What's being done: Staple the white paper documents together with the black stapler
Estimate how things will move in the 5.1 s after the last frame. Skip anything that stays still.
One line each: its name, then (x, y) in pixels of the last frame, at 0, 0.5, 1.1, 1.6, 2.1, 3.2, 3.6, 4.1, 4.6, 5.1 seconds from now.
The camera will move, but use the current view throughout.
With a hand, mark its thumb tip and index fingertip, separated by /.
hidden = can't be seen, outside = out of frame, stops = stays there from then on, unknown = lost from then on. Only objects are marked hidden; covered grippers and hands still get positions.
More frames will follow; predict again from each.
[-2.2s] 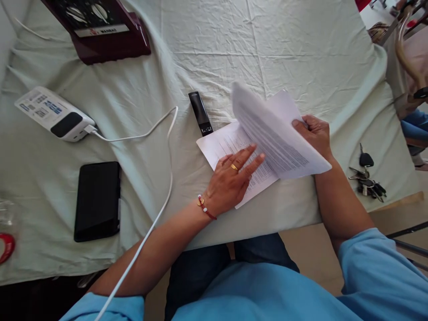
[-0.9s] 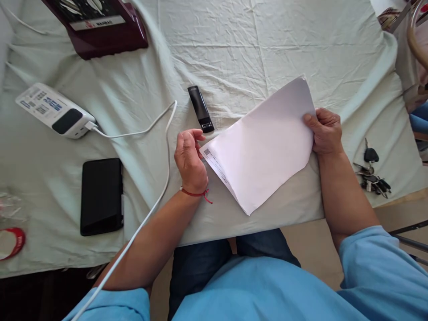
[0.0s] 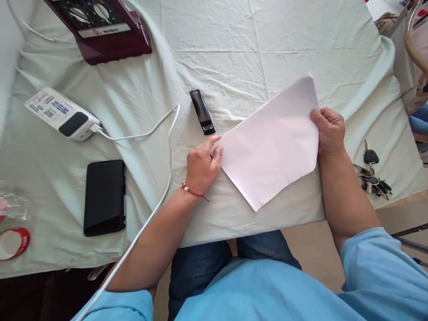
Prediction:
stack of white papers: (269, 145) (260, 144) (259, 143) (260, 145) (258, 149) (264, 153) stops
left hand: (220, 147)/(223, 139) (201, 134)/(192, 128) (199, 138)/(191, 118) (200, 142)/(206, 120) (200, 138)/(189, 116) (208, 139)/(207, 144) (203, 141)/(205, 131) (206, 141)/(204, 137) stops
right hand: (310, 108)/(312, 117) (302, 113)/(303, 109) (299, 113)/(304, 108) (302, 111)/(300, 114) (291, 124)/(297, 130) (296, 131)/(304, 137) (299, 129)/(301, 134) stops

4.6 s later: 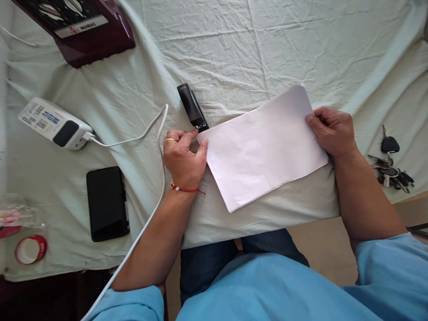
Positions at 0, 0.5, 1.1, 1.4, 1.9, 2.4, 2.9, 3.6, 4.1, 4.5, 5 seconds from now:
left hand: (203, 141)/(198, 131) (202, 140)/(197, 134) (226, 155)/(235, 158) (223, 157)/(229, 151) (208, 147)/(198, 130) (208, 148)/(199, 138) (206, 146)/(199, 138) (201, 145)/(200, 144) (201, 143)/(203, 142) (201, 145)/(204, 141) (196, 143)/(200, 144)

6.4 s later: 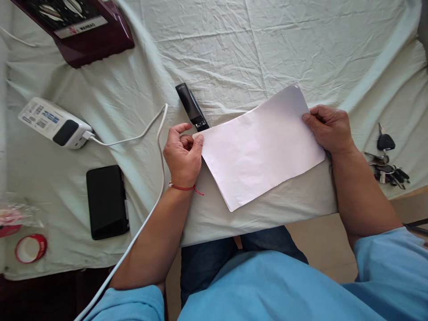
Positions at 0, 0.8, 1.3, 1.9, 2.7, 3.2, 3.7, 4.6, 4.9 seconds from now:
left hand: (201, 136)/(191, 128) (202, 139)/(197, 144) (258, 180)/(253, 178) (196, 141)/(191, 133) (201, 144)/(200, 135) (202, 143)/(200, 134) (202, 144)/(202, 139) (201, 136)/(197, 142) (206, 139)/(204, 146)

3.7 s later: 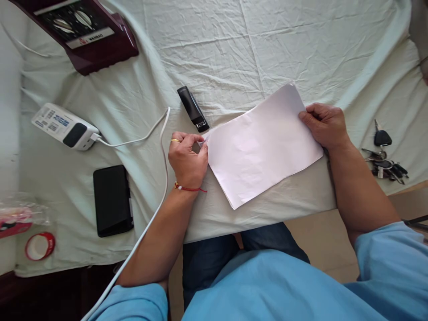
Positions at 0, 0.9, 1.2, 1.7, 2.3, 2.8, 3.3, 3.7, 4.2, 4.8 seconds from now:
stack of white papers: (263, 147) (262, 147) (262, 147) (263, 147) (263, 147) (266, 148) (274, 145) (267, 146) (265, 138) (265, 137)
left hand: (203, 144)/(203, 139) (201, 136)/(198, 142) (206, 137)/(204, 145) (236, 164)/(238, 155) (237, 162)/(238, 164) (206, 141)/(198, 124) (214, 141)/(216, 147) (199, 137)/(201, 137) (194, 126)/(191, 122) (208, 116)/(201, 104)
right hand: (296, 115)/(301, 120) (296, 115)/(301, 119) (296, 114)/(301, 119) (300, 116)/(300, 119) (300, 115)/(300, 119) (303, 115)/(306, 115) (311, 109)/(319, 113) (303, 119)/(305, 117) stops

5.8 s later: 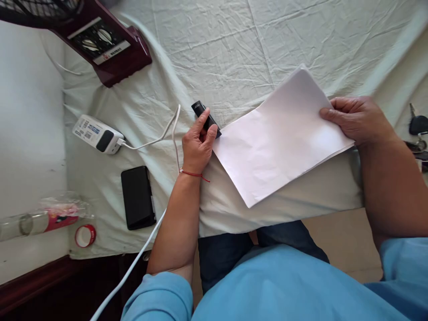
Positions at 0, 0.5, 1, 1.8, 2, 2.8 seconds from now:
stack of white papers: (281, 138) (287, 142) (286, 105) (274, 105) (262, 121) (271, 106)
left hand: (216, 127)/(209, 110) (194, 118)/(199, 130) (180, 129)/(205, 140) (215, 141)/(207, 153) (205, 137)/(201, 158) (219, 143)/(210, 161)
right hand: (312, 114)/(317, 116) (327, 112)/(326, 106) (330, 98)/(332, 99) (324, 104)/(326, 103) (309, 110)/(314, 115) (319, 101)/(316, 104)

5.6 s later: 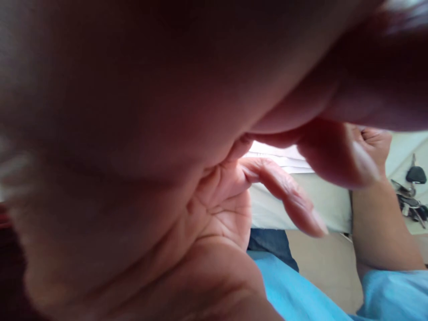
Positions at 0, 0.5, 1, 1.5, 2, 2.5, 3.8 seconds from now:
stack of white papers: hidden (304, 112) (309, 107) (309, 119) (312, 119) (313, 109) (313, 115)

